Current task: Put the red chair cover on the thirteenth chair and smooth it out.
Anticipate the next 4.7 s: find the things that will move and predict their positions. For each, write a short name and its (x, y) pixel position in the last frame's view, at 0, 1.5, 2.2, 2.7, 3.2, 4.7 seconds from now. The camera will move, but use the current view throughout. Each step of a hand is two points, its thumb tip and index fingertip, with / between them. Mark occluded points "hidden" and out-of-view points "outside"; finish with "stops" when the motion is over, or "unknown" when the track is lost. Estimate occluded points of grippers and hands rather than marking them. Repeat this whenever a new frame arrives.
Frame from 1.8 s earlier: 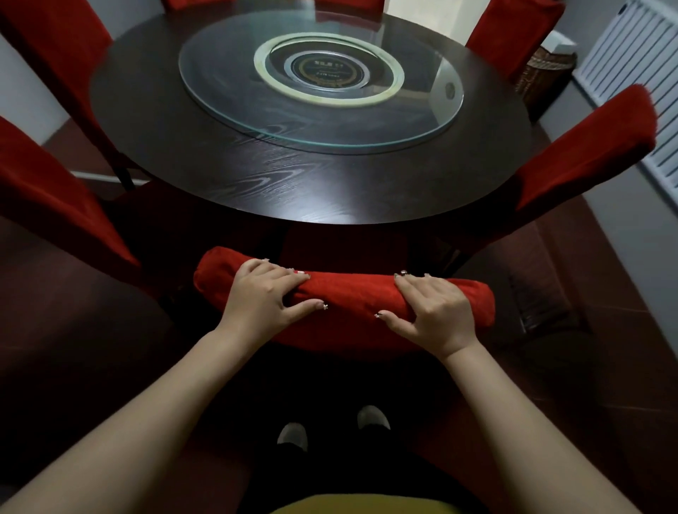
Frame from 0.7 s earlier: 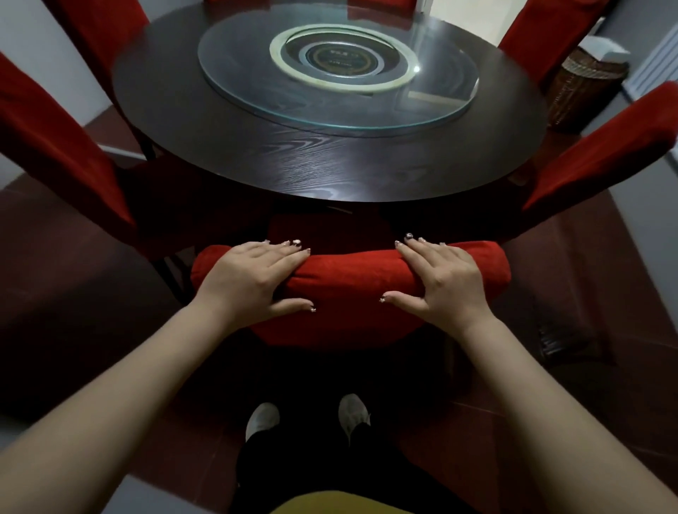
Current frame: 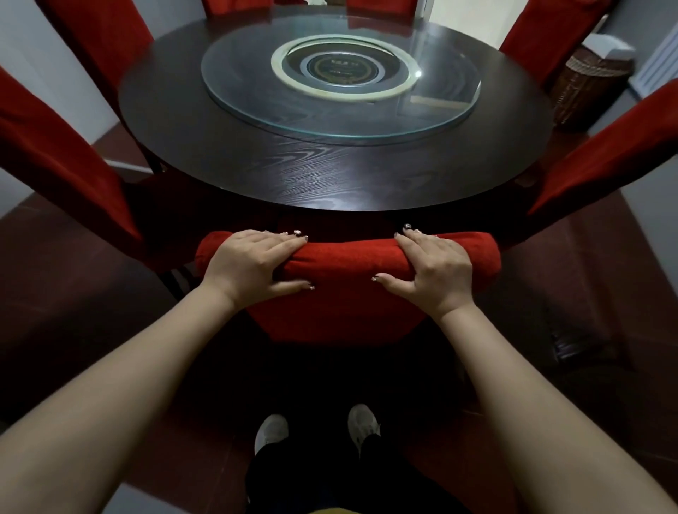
red covered dining chair: (345, 284) (351, 267) (348, 269) (347, 271) (349, 275) (299, 296)
left hand: (312, 279)/(301, 240) (319, 237)/(298, 210) (316, 241)/(296, 220) (310, 246)/(296, 227) (312, 249)/(300, 225) (519, 168)/(514, 184)
right hand: (374, 267)/(399, 241) (374, 239)/(401, 212) (373, 245)/(397, 216) (368, 250)/(394, 227) (369, 246)/(396, 219) (624, 197)/(616, 184)

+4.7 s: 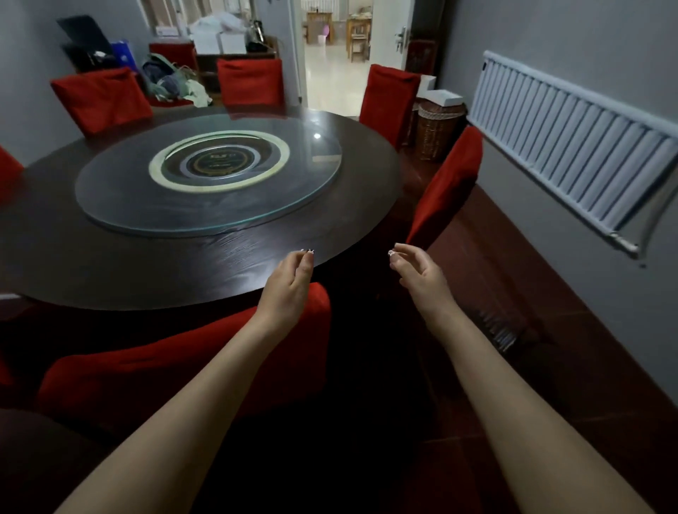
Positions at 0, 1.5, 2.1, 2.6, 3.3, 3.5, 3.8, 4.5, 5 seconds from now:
red covered dining chair: (447, 191) (447, 191) (447, 191) (447, 191) (447, 191) (447, 191) (447, 191) (454, 189) (460, 185)
left hand: (309, 253)/(317, 262) (652, 173)/(648, 182) (650, 141)/(648, 144) (633, 128)/(630, 128) (521, 115)/(518, 116) (498, 125)/(491, 126) (475, 148)/(464, 149) (480, 158)/(455, 166) (492, 153)/(470, 168)
right hand: (390, 255)/(388, 243) outside outside (650, 130)/(649, 128) (528, 115)/(521, 116) (501, 125)/(494, 122) (478, 143)/(465, 136) (485, 148)/(466, 151) (487, 147)/(474, 148)

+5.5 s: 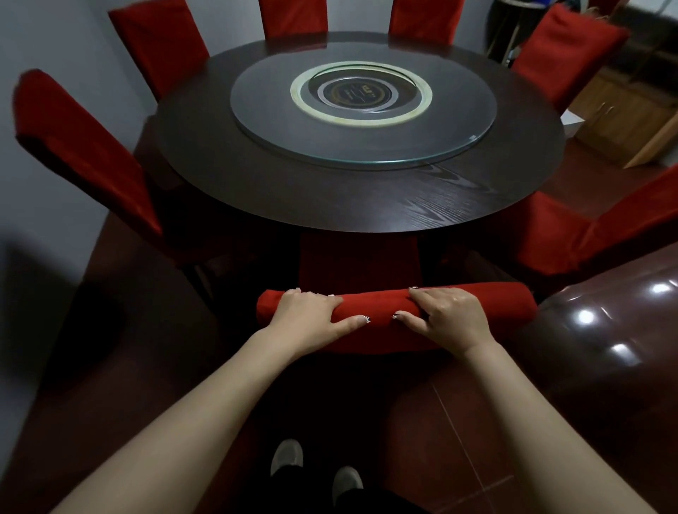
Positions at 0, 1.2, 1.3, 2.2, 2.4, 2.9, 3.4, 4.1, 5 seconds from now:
red covered dining chair: (387, 318) (379, 330) (370, 334) (353, 365) (353, 364) (353, 362) (322, 346) (311, 325) (321, 326)
left hand: (365, 318)/(341, 299) (341, 341)/(342, 293) (331, 344)/(335, 294) (296, 383)/(296, 336) (302, 383)/(301, 333) (309, 375)/(291, 322) (270, 345)/(255, 315) (258, 319)/(251, 289) (274, 318)/(271, 288)
right hand: (398, 306)/(416, 290) (392, 308)/(411, 304) (380, 318)/(404, 309) (377, 380)/(403, 348) (380, 378)/(404, 337) (374, 379)/(395, 329) (335, 356)/(365, 319) (322, 326)/(352, 295) (330, 327)/(363, 302)

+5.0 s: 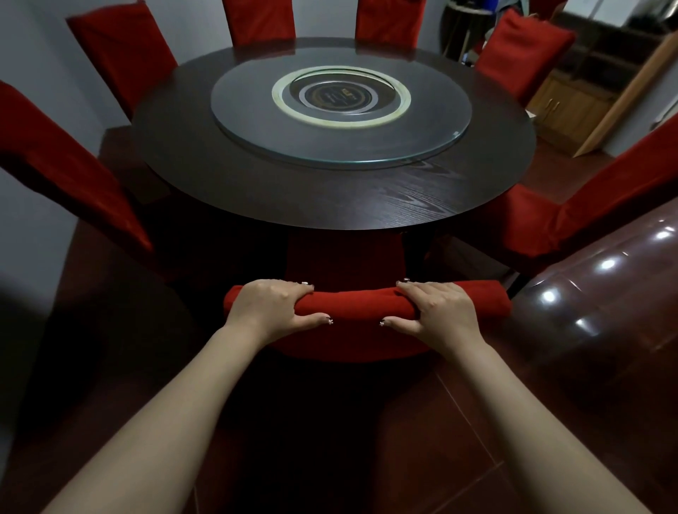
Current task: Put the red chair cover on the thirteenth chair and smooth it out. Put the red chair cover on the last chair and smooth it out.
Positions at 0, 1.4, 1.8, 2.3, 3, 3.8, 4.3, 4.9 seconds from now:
red covered dining chair: (358, 320) (405, 309) stops
left hand: (329, 314)/(309, 287) (382, 285)/(388, 279) (541, 296)/(547, 297) outside outside outside outside outside
right hand: (382, 317)/(402, 291) (449, 299)/(471, 274) (636, 359)/(619, 345) outside outside outside outside outside

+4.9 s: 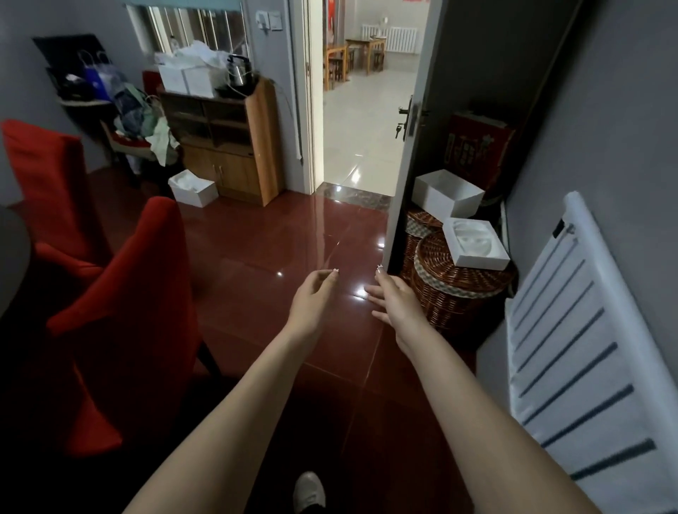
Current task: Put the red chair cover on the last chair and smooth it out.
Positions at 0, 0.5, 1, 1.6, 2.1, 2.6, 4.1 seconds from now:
red covered dining chair: (136, 318) (136, 318) (136, 318) (136, 318) (136, 318) (141, 312) (140, 333)
left hand: (336, 270)/(341, 273) (275, 209)/(279, 210) (236, 197)/(237, 193) (211, 212)/(208, 213) (139, 230)/(133, 226) (97, 276)/(90, 296) (107, 282)/(90, 325)
right hand: (377, 268)/(372, 275) (306, 205)/(305, 211) (257, 186)/(257, 189) (221, 197)/(223, 202) (146, 212)/(141, 214) (138, 247)/(120, 244) (132, 259)/(121, 259)

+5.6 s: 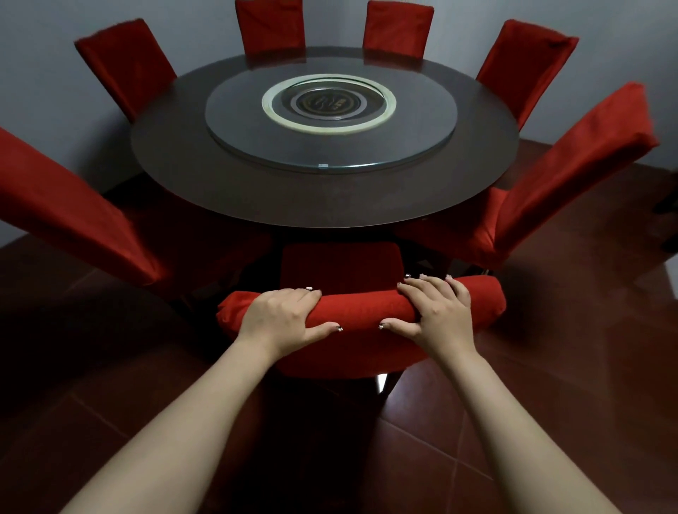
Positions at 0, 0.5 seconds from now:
left hand: (337, 323)/(313, 302) (337, 318)/(321, 284)

